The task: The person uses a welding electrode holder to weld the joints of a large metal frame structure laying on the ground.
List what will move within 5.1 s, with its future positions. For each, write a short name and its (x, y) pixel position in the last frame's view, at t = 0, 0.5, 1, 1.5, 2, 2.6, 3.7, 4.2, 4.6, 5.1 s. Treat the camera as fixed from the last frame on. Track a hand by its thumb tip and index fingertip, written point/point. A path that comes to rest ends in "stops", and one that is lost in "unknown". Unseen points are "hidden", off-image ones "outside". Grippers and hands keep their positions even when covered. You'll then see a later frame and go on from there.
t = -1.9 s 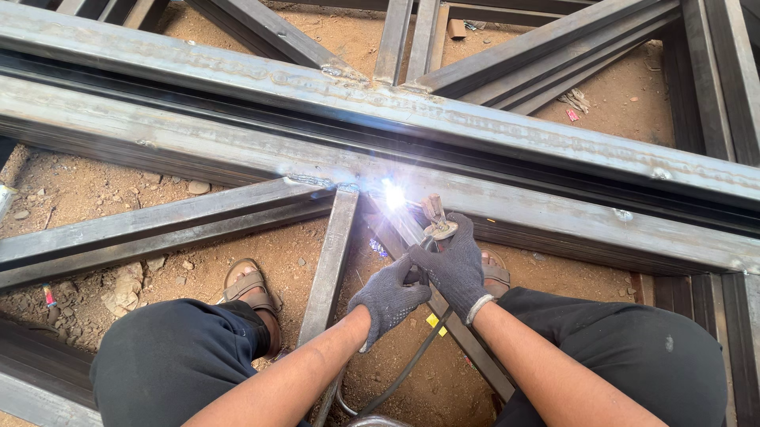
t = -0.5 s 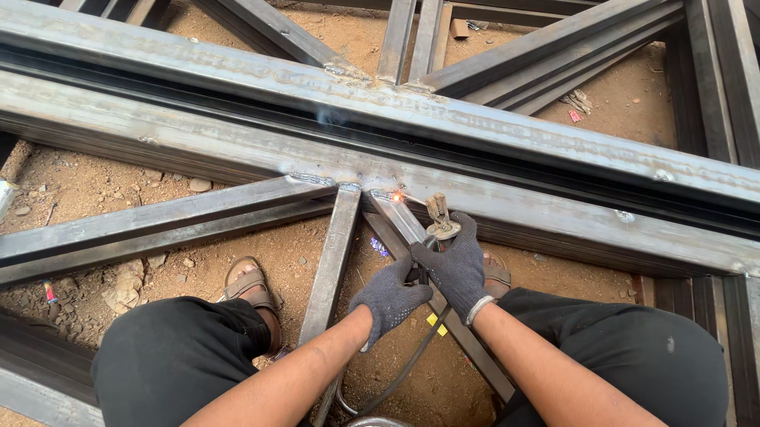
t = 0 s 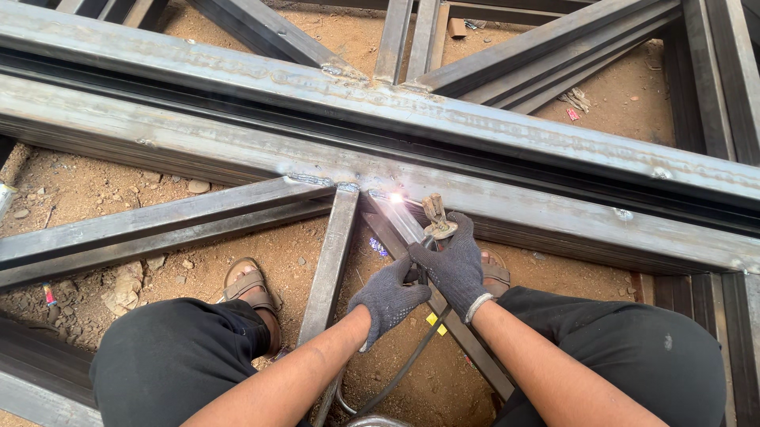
right hand: (409, 250)/(449, 219) (409, 251)/(450, 218) (410, 253)/(447, 220) (408, 251)/(449, 216) (411, 244)/(423, 222) (408, 251)/(448, 217) (406, 251)/(447, 218) (411, 247)/(451, 217) (407, 250)/(446, 218) (406, 251)/(435, 212)

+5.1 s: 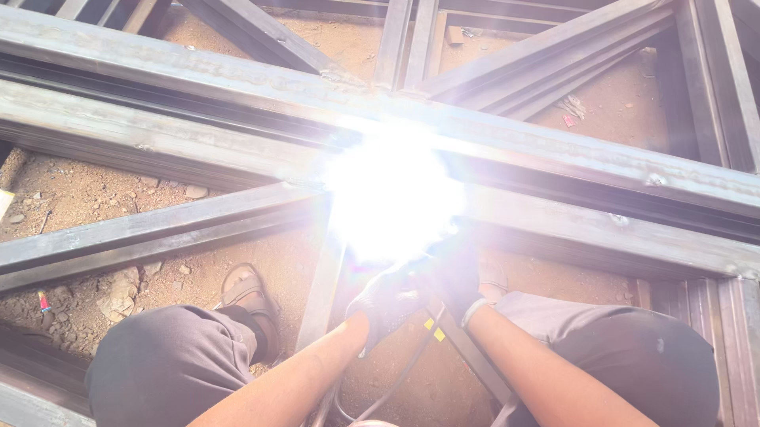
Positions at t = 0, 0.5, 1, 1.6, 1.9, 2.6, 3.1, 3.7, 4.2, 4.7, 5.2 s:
right hand: (407, 256)/(436, 217) (406, 254)/(447, 221) (405, 255)/(444, 221) (407, 253)/(447, 219) (407, 255)/(444, 221) (410, 253)/(445, 220) (408, 254)/(443, 218) (411, 253)/(450, 212) (408, 255)/(447, 214) (411, 253)/(451, 213) (408, 259)/(445, 217)

